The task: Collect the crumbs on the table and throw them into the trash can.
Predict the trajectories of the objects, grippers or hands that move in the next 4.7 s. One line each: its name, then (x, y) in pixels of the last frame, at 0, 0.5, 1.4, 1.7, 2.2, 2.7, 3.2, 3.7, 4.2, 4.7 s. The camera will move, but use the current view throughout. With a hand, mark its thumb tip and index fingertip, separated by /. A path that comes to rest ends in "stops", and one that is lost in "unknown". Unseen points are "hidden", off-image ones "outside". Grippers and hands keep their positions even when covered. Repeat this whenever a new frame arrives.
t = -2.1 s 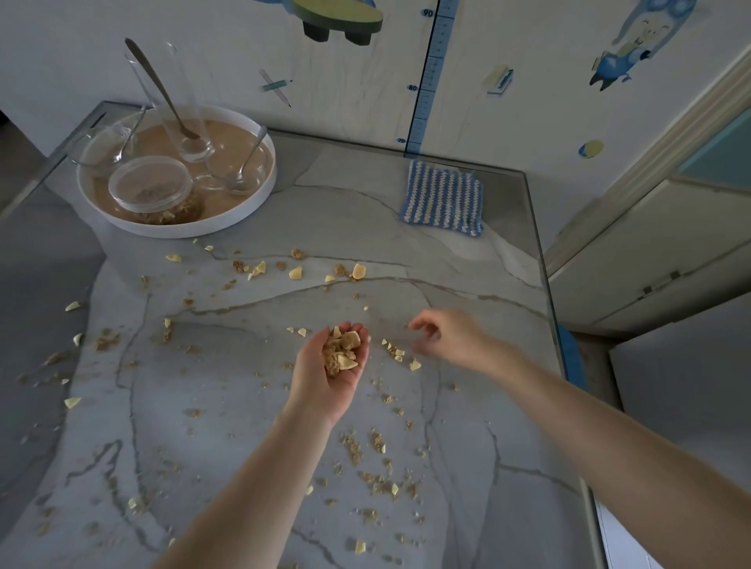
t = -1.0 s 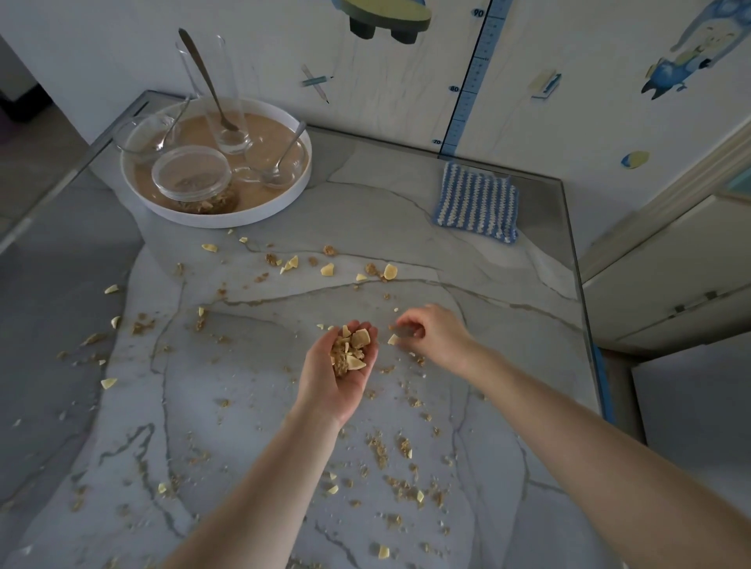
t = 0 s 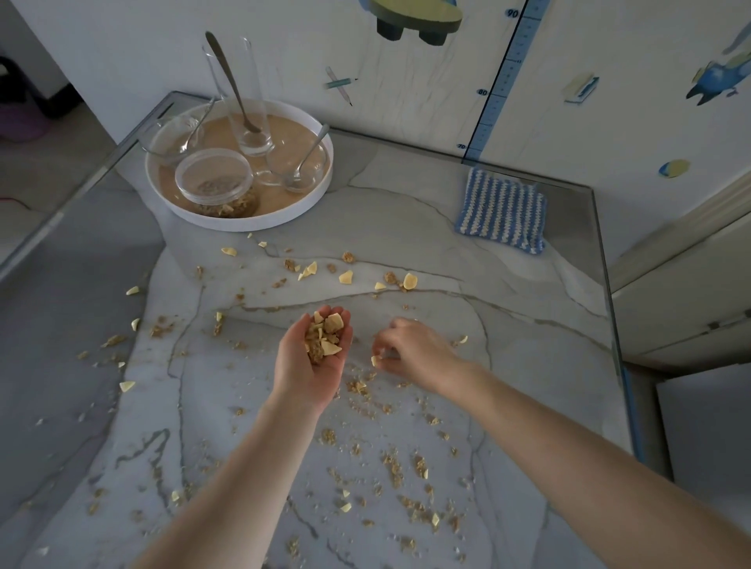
handful of yellow crumbs: (324, 337) (340, 338) (332, 327) (333, 312) (307, 311) (305, 310) (260, 300) (207, 286) (201, 281) (165, 281)
left hand: (313, 314)/(332, 307) (333, 316)/(350, 308) (321, 305)/(339, 298) (325, 290)/(343, 279) (299, 289)/(313, 282) (298, 289)/(312, 275) (256, 277)/(267, 269) (204, 262)/(216, 255) (200, 260)/(210, 250) (164, 261)/(173, 250)
right hand: (373, 357)/(371, 343) (360, 305)/(354, 295) (372, 275)/(373, 276) (326, 274)/(327, 281) (335, 279)/(333, 260) (288, 295)/(277, 287) (312, 248)/(320, 240) (291, 266)/(293, 260) (250, 227)/(253, 225) (230, 263)/(232, 261)

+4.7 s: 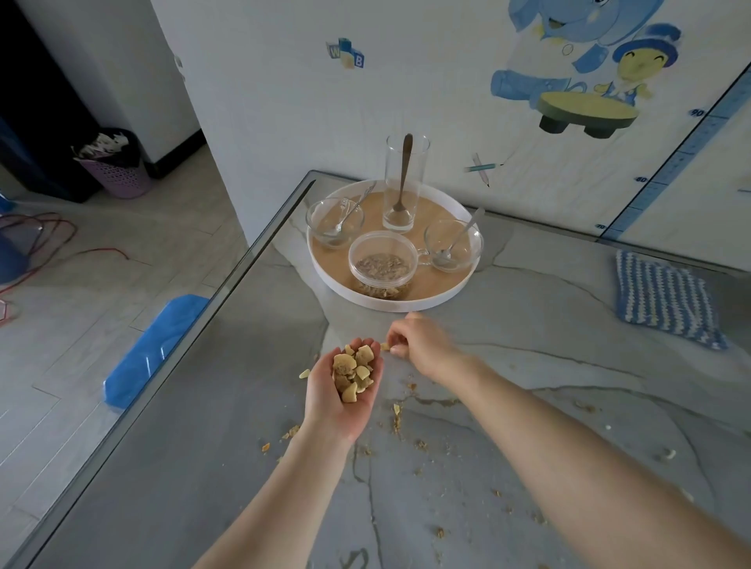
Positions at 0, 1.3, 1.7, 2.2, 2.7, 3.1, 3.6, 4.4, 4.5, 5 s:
handful of yellow crumbs: (352, 371) (349, 381) (346, 401) (285, 420) (244, 430) (265, 431) (236, 431) (240, 448) (236, 450) (267, 455)
left hand: (347, 348)/(365, 339) (341, 353)/(360, 347) (339, 373)/(359, 367) (279, 391)/(294, 382) (237, 400)/(251, 391) (258, 395)/(276, 387) (231, 399)/(247, 391) (234, 417)/(250, 407) (230, 418)/(246, 409) (257, 420)/(277, 414)
right hand: (393, 346)/(390, 343) (390, 415)/(384, 399) (379, 376)/(373, 372) (352, 360)/(349, 357) (326, 429)/(327, 413) (258, 403)/(257, 399) (307, 386)/(308, 375) (306, 470)/(312, 460) (306, 499)/(312, 477) (279, 444)/(280, 442)

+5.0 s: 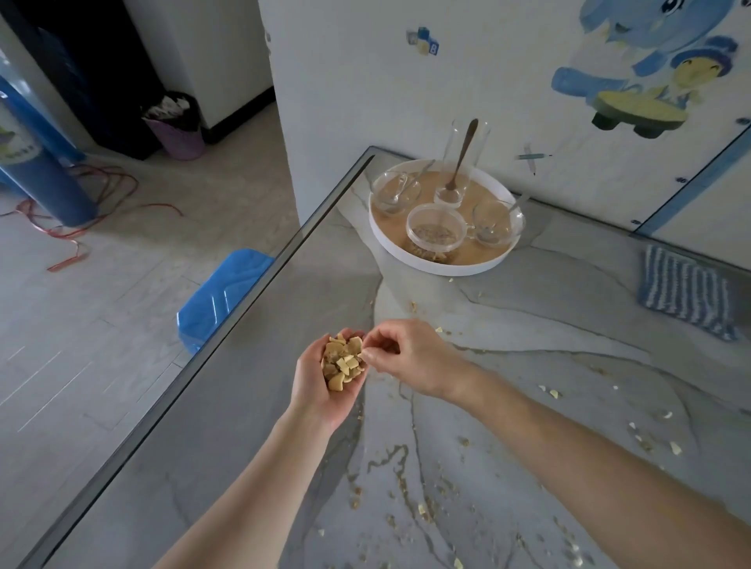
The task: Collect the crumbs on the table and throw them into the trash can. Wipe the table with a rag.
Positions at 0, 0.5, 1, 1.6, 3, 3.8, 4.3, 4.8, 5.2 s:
handful of yellow crumbs: (343, 361) (513, 377) outside outside hidden hidden hidden hidden hidden
left hand: (336, 336)/(354, 332) (506, 345)/(539, 348) outside outside outside outside (711, 450)/(715, 440) (674, 355)/(668, 322) (682, 319)/(684, 290)
right hand: (360, 347)/(359, 349) (571, 353)/(547, 350) outside outside outside outside outside (731, 371)/(723, 359) (698, 318)/(694, 303)

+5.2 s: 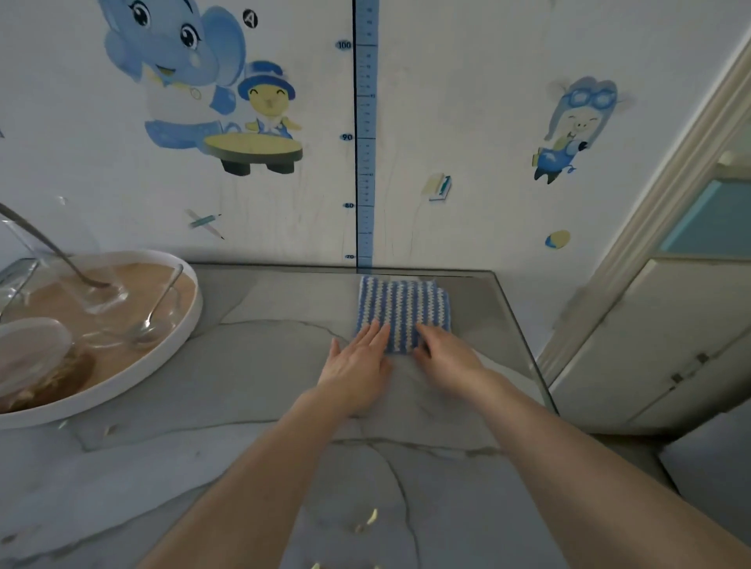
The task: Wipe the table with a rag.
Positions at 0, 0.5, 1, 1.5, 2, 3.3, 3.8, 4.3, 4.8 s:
blue and white striped knitted rag: (404, 312) (398, 348) (431, 469) outside outside (41, 460) (150, 532) (122, 440) (196, 332)
left hand: (386, 356)/(386, 318) (373, 390)/(380, 358) (385, 464)/(360, 379) (360, 565)/(336, 536) outside (12, 503)/(62, 434) outside/(153, 553) (14, 462)/(8, 461) outside
right hand: (412, 344)/(413, 326) (409, 380)/(411, 378) (440, 421)/(456, 457) outside/(283, 380) outside (105, 453)/(85, 462) (209, 515)/(192, 536) (97, 428)/(99, 422) (182, 326)/(189, 329)

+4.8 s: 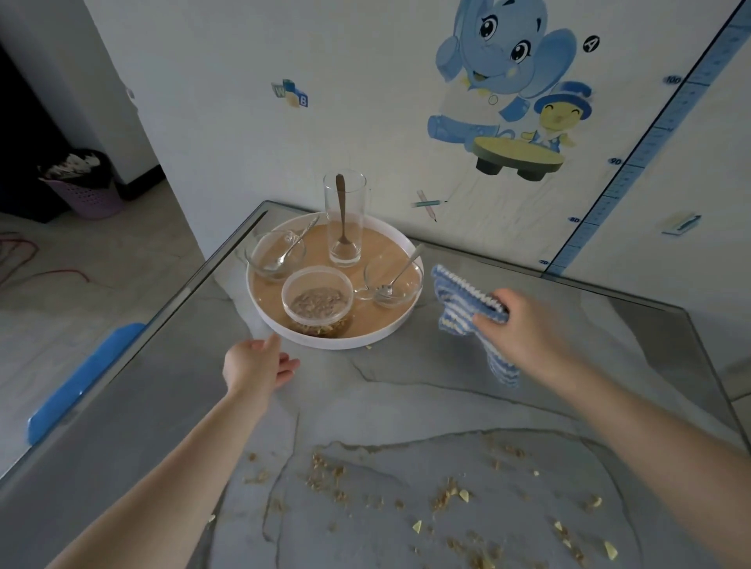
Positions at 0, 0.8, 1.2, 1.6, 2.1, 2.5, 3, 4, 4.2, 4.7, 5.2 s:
blue and white striped knitted rag: (472, 317) (456, 358) (445, 353) (386, 359) (385, 419) (390, 450) (396, 448) (221, 458) (296, 497) outside outside
left hand: (274, 336)/(275, 346) (277, 313)/(285, 321) (277, 297)/(284, 302) (279, 290)/(283, 299) (285, 299)/(285, 318) (282, 319)/(288, 321) (377, 437)/(364, 418) (229, 500)/(239, 455) (305, 549)/(308, 503) outside outside
right hand: (474, 313)/(482, 317) (422, 352)/(414, 332) (412, 352)/(401, 341) (368, 372)/(346, 366) (384, 434)/(352, 440) (415, 444)/(377, 450) (382, 406)/(351, 398) (277, 465)/(252, 465) (355, 505)/(326, 503) outside outside

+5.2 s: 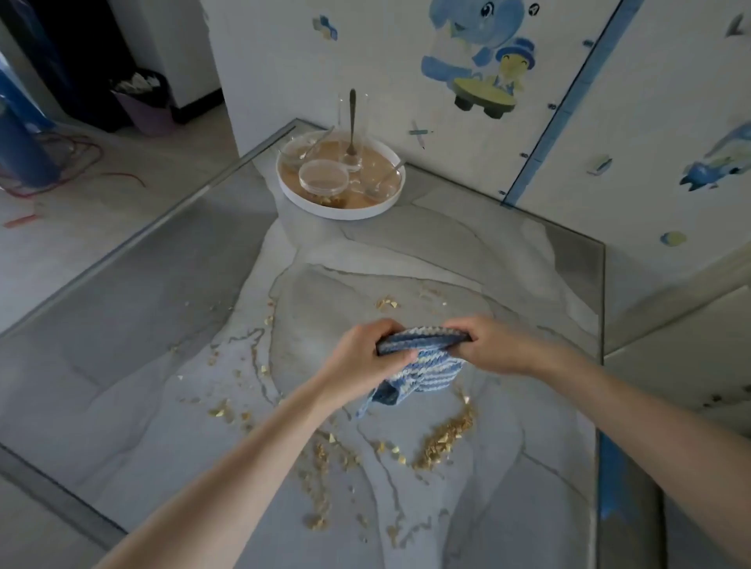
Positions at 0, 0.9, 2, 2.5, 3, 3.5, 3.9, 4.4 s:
blue and white striped knitted rag: (417, 364) (178, 272) (427, 418) (274, 306) (119, 273) (161, 345) (288, 421) (390, 425)
left hand: (414, 354)/(413, 352) (175, 285)/(190, 263) (406, 432)/(421, 427) (252, 307)/(263, 299) (83, 277)/(98, 268) (154, 359)/(173, 336) (289, 444)/(304, 410) (373, 443)/(395, 427)
right hand: (448, 349)/(444, 352) (216, 271)/(193, 272) (458, 405)/(438, 415) (303, 295)/(291, 300) (150, 266)/(127, 271) (209, 336)/(180, 344) (332, 409)/(303, 417) (425, 392)/(397, 402)

